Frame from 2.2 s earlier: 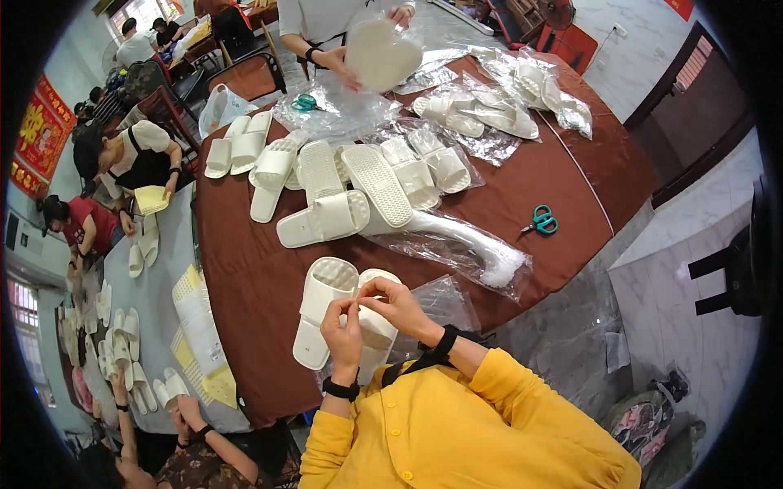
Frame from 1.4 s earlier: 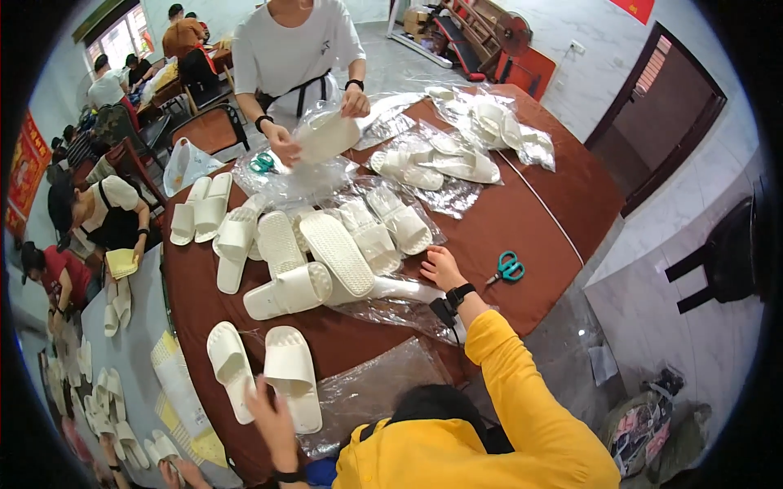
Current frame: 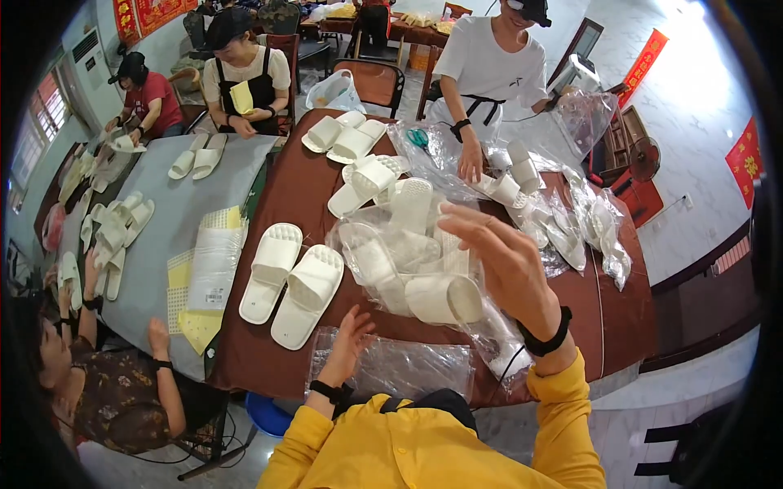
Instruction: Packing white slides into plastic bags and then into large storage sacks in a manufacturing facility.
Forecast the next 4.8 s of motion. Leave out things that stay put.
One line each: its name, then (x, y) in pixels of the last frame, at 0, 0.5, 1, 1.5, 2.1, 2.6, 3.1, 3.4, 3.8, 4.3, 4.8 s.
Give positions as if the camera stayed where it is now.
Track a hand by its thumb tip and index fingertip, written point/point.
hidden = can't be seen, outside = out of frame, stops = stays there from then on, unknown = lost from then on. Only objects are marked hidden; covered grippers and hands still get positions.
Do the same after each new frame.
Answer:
white slide: (434, 297) (365, 300) (363, 297) (363, 297) (363, 297) (363, 297) (363, 297) (342, 298) (341, 284) (373, 324) (366, 327)
white slide: (373, 263) (380, 259) (380, 259) (380, 259) (380, 259) (380, 259) (380, 259) (366, 268) (388, 282) (418, 336) (418, 336)
clear plastic bag: (418, 267) (523, 221) (398, 392) (379, 398) (382, 391) (387, 376) (390, 369) stops
left hand: (349, 315)/(357, 306) (366, 317)/(364, 307) (365, 361)/(370, 354) (328, 336)/(333, 329) (345, 420)/(359, 370) (336, 409)/(363, 378) (353, 368)/(350, 350) (358, 320)/(371, 328) (349, 345)/(330, 298) (378, 387)/(388, 351) (391, 378)/(399, 354)
right hand: (480, 247)/(448, 225) (657, 216)/(656, 181) (461, 376)/(467, 339) (438, 393)/(454, 359) (443, 396)/(455, 361) (455, 404)/(430, 394) (437, 324)/(436, 307) (387, 291)/(393, 289) (408, 320)/(413, 320) (545, 382)/(542, 377) (507, 377)/(506, 375)

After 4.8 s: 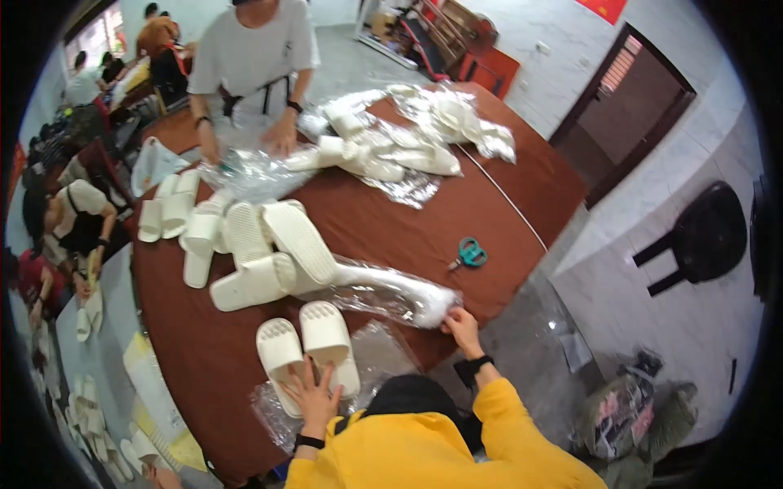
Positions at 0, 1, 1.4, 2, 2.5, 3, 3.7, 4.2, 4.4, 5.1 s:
thin white plastic tie: hidden hidden hidden (346, 379) (335, 394) (328, 406) (325, 406) (317, 405) (316, 385) (302, 316)
left hand: (341, 389)/(330, 366) (346, 377)/(332, 359) (341, 375)/(328, 355) (353, 397)/(339, 366) (334, 411)/(330, 405) (319, 419)/(314, 415) (317, 423)/(314, 419) (307, 422)/(303, 419) (306, 400)/(300, 400) (302, 376)/(296, 377)
right hand: (445, 316)/(444, 314) (456, 312)/(456, 310) (562, 296)/(561, 293) (366, 376)/(352, 375) (400, 300)/(395, 281) (356, 401)/(342, 396) (356, 399)/(346, 399) (351, 405)/(341, 405) (347, 383)/(338, 381) (333, 297)/(331, 291)

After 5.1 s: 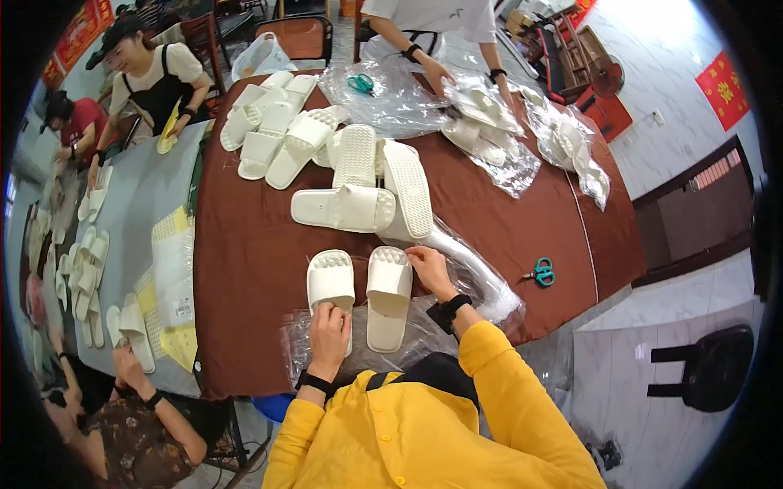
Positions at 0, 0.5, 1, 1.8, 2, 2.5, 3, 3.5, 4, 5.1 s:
white slide: (330, 296) (327, 299) (326, 301) (326, 312) (326, 312) (326, 312) (326, 312) (326, 312) (276, 306) (218, 273)
white slide: (388, 298) (388, 298) (388, 298) (388, 298) (388, 298) (388, 298) (388, 298) (388, 298) (329, 284) (261, 258)
white slide: (344, 208) (344, 208) (344, 208) (344, 208) (344, 208) (344, 208) (344, 208) (344, 208) (344, 208) (350, 235)
white slide: (407, 188) (407, 188) (407, 188) (407, 188) (407, 188) (407, 188) (407, 188) (407, 188) (407, 188) (382, 193)
thin white plastic tie: (373, 259) (321, 260) (312, 256) (350, 259) (351, 269) (353, 280) (351, 282) (353, 290) (282, 237) hidden
left hand: (347, 317)/(340, 316) (346, 315)/(341, 310) (339, 321)/(340, 307) (336, 272)/(340, 261) (342, 282)/(347, 269) (343, 289)/(348, 279) (343, 292)/(347, 282) (348, 299)/(351, 296) (257, 238)/(259, 237) (350, 265)/(310, 226)
right hand: (410, 254)/(409, 247) (334, 263)/(321, 255) (321, 262)/(313, 259) (359, 265)/(352, 253) (362, 269)/(354, 260) (362, 281)/(358, 274) (359, 284)/(356, 275) (358, 296)/(358, 288) (404, 248)/(402, 241) (430, 263)/(433, 200)

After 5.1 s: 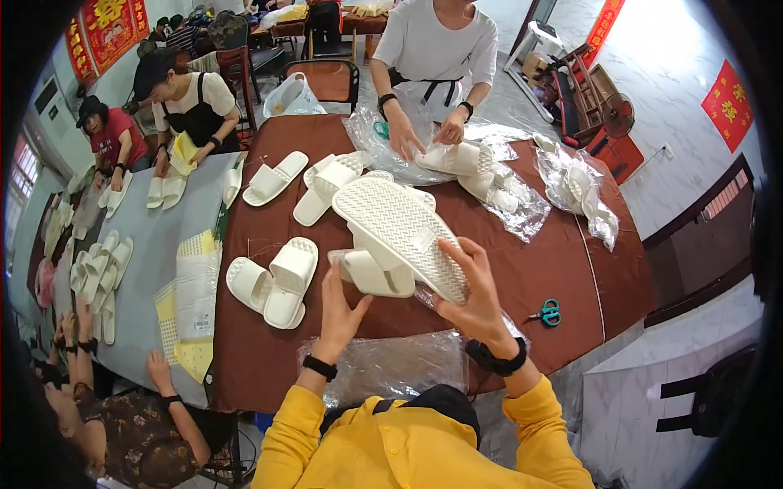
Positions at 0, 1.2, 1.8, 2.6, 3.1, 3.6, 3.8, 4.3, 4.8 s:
white slide: (371, 271) (362, 349) (365, 358) (338, 337) (359, 342) stops
white slide: (401, 235) (425, 257) (409, 263) (399, 303) (401, 315) (402, 333) stops
clear bag of white plastic ties: (474, 315) (474, 315) (474, 315) (474, 315) (474, 315) (474, 315) (474, 315) (485, 295) (484, 296)
left hand: (369, 299)/(336, 260) (349, 347)/(333, 308) (358, 388)/(357, 317) (338, 324)/(362, 316) (327, 328)/(347, 319) (339, 333)/(323, 313) (351, 335)/(343, 310) (433, 323)/(438, 297) (415, 301)/(415, 277)
right hand: (440, 297)/(445, 242) (462, 317)/(461, 271) (449, 321)/(455, 275) (431, 332)/(408, 330) (424, 340)/(412, 334) (506, 351)/(501, 348) (530, 363)/(529, 359) (508, 355)/(507, 357) (590, 409)/(595, 404)

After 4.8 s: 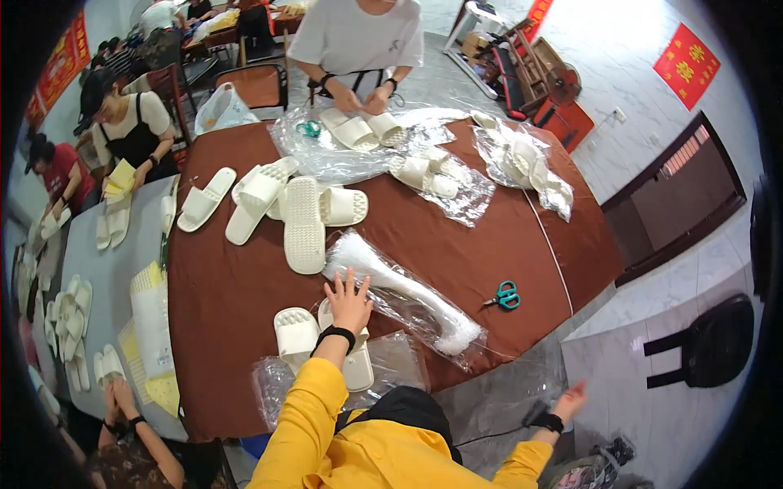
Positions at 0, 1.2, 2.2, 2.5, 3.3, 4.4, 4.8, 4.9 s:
white slide: (300, 342) (300, 342) (300, 342) (300, 342) (287, 359) stops
clear bag of white plastic ties: (404, 293) (375, 291) stops
thin white plastic tie: hidden (367, 373) (322, 417) (318, 405) (296, 308) (250, 327) stops
left hand: (337, 307)/(332, 282) (319, 407)/(317, 403) (308, 431)/(306, 428) (303, 417)/(301, 413) (304, 375)/(298, 375) stops
right hand: (552, 369)/(555, 363) (432, 342)/(431, 333) (355, 415)/(343, 410) (350, 402)/(339, 397) (352, 311)/(345, 305) (262, 330)/(258, 329) stops

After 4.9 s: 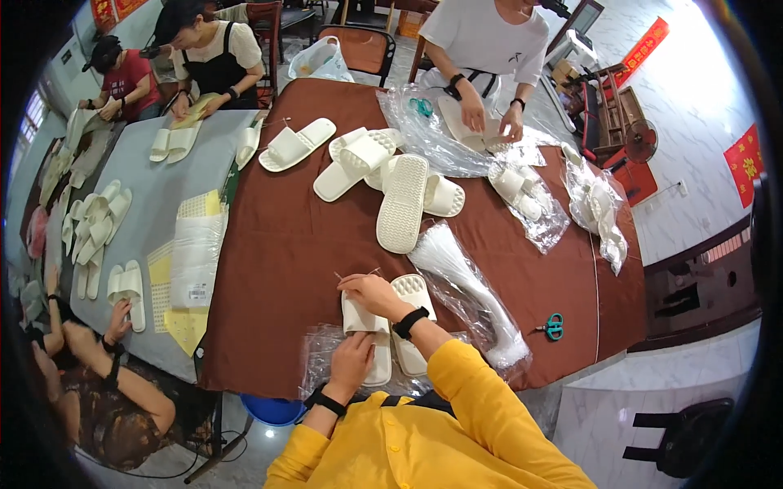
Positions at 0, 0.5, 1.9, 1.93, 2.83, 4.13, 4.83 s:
white slide: (365, 325) (368, 335) (368, 335) (368, 335) (368, 335) (351, 323) (282, 244)
white slide: (412, 325) (412, 325) (412, 325) (412, 325) (412, 325) (396, 319) (320, 269)
thin white plastic tie: (340, 279) (363, 291) (383, 304) (383, 304) (383, 303) (369, 273) hidden
left hand: (372, 348)/(372, 340) (360, 300)/(360, 293) (378, 307)/(377, 304) (378, 308)/(378, 304) (380, 308)/(378, 304) (393, 353)/(389, 319) (367, 350)/(374, 324)
right hand: (348, 292)/(342, 289) (370, 307)/(365, 301) (389, 308)/(390, 302) (389, 308)/(390, 302) (389, 306)/(389, 301) (416, 314)/(419, 299) (435, 341)/(434, 317)

